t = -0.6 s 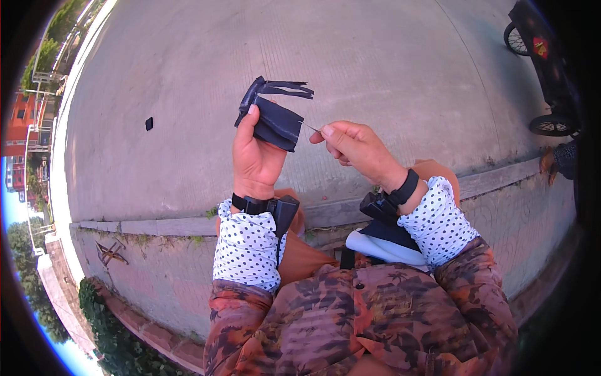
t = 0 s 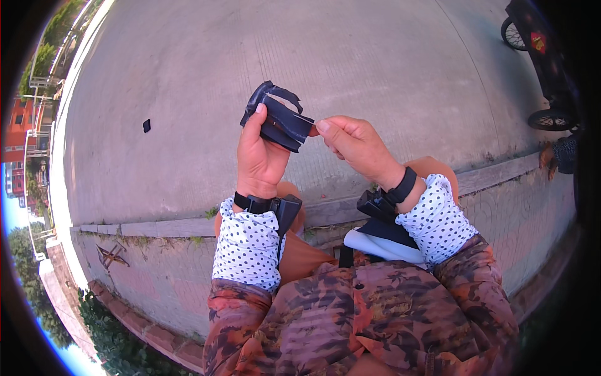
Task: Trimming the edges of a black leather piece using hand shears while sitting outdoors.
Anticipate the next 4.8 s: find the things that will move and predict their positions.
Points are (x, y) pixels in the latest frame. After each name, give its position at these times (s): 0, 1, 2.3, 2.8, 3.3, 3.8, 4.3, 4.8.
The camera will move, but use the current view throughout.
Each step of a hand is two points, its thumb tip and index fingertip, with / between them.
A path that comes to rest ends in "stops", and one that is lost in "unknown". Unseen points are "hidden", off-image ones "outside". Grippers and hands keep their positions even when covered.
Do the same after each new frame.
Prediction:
black fringed leather piece: (277, 115) (276, 116) (281, 115) (288, 116) (289, 117) (292, 118) (298, 120) (300, 120)
left hand: (259, 106)/(272, 101) (261, 105)/(272, 98) (265, 106)/(278, 96) (274, 108)/(286, 97) (275, 107)/(285, 99) (278, 108)/(290, 100) (287, 110)/(296, 101) (286, 110)/(295, 101)
right hand: (321, 126)/(310, 137) (321, 130)/(316, 131) (320, 128)/(314, 130) (319, 124)/(316, 128) (324, 121)/(319, 128) stops

